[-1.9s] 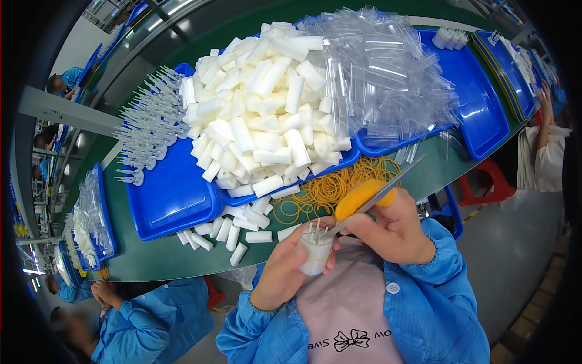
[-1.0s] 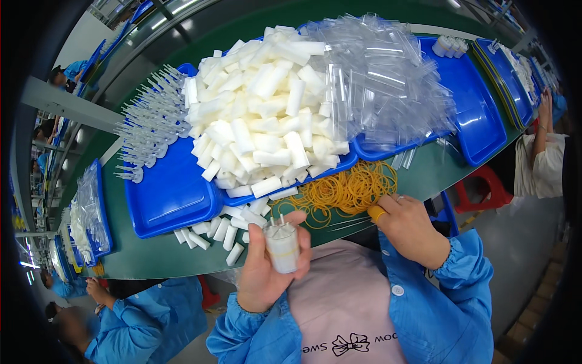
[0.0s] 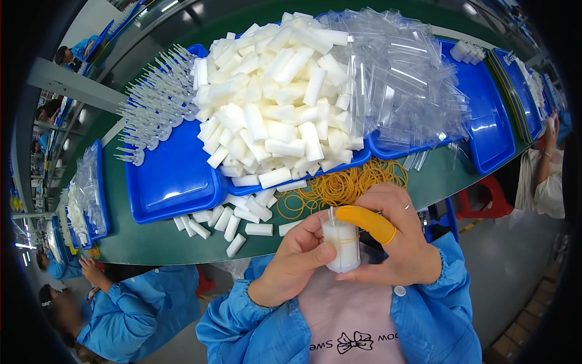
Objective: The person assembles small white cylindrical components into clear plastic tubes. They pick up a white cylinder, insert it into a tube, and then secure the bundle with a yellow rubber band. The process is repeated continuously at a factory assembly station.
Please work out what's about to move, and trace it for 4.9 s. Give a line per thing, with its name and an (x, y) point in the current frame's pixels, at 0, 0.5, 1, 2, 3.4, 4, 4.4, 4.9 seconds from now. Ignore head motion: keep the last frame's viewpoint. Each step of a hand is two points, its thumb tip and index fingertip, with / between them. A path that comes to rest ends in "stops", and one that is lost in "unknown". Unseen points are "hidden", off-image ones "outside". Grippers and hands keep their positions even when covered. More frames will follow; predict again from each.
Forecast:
rubber-banded bundle of white cylinders: (342, 245) (343, 248) (345, 249) (345, 247) (486, 193) (456, 50) (451, 51) (451, 51)
gray pronged plastic holder: hidden hidden hidden hidden hidden (174, 202) (176, 210) (170, 237)
clear plastic tube: hidden hidden hidden hidden hidden hidden (427, 25) (458, 42)
left hand: (332, 245)/(344, 213) (336, 253)/(349, 219) (328, 252)/(354, 219) (332, 244)/(350, 215) (165, 127)/(162, 119) (168, 222)/(162, 213) (167, 230)/(162, 221) (162, 257)/(153, 232)
right hand: (348, 274)/(344, 214) (346, 273)/(343, 218) (346, 275)/(347, 222) (344, 276)/(344, 223) (498, 194)/(498, 170) (452, 50)/(460, 42) (435, 26)/(436, 27) (464, 32)/(465, 35)

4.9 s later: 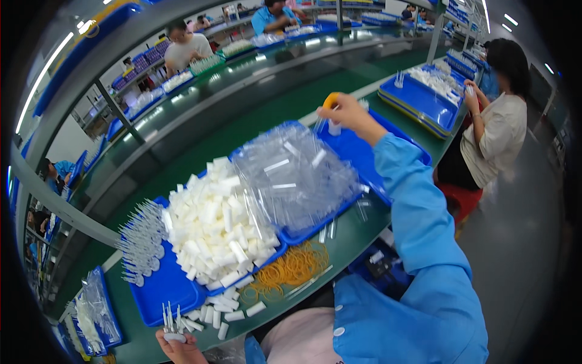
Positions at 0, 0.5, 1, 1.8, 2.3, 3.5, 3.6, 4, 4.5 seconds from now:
gray pronged plastic holder: (173, 327) (186, 319) (197, 319) (267, 328) (275, 328) (181, 333) (183, 332) (235, 334) (248, 328)
clear plastic tube: (320, 125) (347, 233) stops
white foam cylinder: (256, 308) (256, 308) (253, 310) (282, 293) (282, 306) (180, 329) (181, 327) (241, 334) (256, 329)
white foam cylinder: hidden hidden hidden hidden hidden hidden hidden (249, 284) (248, 305)
left hand: (170, 338)/(161, 325) (180, 337)/(169, 314) (193, 330)/(193, 329) (260, 339)/(253, 335) (271, 342)/(264, 331) (181, 344)/(177, 341) (182, 342)/(178, 340) (232, 348)/(226, 342) (247, 346)/(247, 343)
right hand: (320, 113)/(326, 112) (357, 228)/(358, 218) (265, 316)/(260, 308) (285, 292)/(275, 282) (285, 294)/(276, 293) (244, 301)/(232, 295) (245, 301)/(233, 296) (254, 283)/(246, 269) (251, 298)/(245, 291)

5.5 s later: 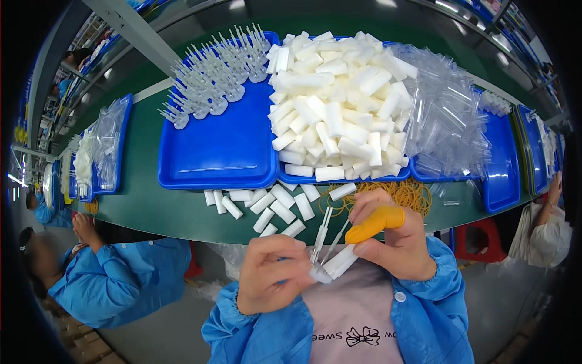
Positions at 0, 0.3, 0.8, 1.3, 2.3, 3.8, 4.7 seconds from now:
gray pronged plastic holder: (329, 258) (309, 254) (197, 227) (268, 276) (309, 266) (302, 247) (284, 239)
white foam cylinder: (341, 261) (321, 251) (206, 227) (279, 277) hidden hidden hidden
white foam cylinder: (293, 229) (293, 229) (320, 216) (355, 199) (330, 235) (307, 238) hidden
left hand: (316, 272)/(311, 266) (290, 265)/(280, 249) (177, 254)/(172, 231) (245, 293)/(242, 281) (294, 294)/(304, 287) (297, 265)/(281, 250) (281, 260)/(279, 257)
right hand: (351, 251)/(353, 235) (335, 250)/(335, 226) (275, 246)/(267, 238) (363, 194)/(348, 183) (337, 213)/(331, 206) (338, 300)/(325, 284) (300, 251)/(291, 241)

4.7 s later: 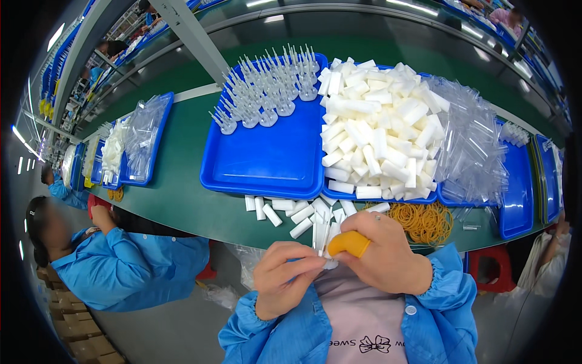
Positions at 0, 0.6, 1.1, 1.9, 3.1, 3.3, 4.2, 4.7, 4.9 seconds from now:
gray pronged plastic holder: (326, 246) (327, 254) (337, 253) (345, 248) (307, 252) (305, 254) (306, 281) (342, 266) (357, 266)
left hand: (318, 266)/(319, 261) (316, 276)/(320, 276) (321, 272)/(330, 266) (330, 266)/(334, 264) (303, 266)/(295, 282) (302, 271)/(298, 288) (314, 306)/(299, 323) (323, 286)/(323, 291) (335, 286)/(339, 291)
right hand: (340, 258)/(334, 247) (349, 258)/(352, 236) (354, 249)/(356, 236) (358, 245)/(362, 234) (332, 260)/(328, 253) (332, 261)/(327, 254) (332, 264)/(325, 258) (389, 224)/(390, 199) (392, 217)/(395, 190)

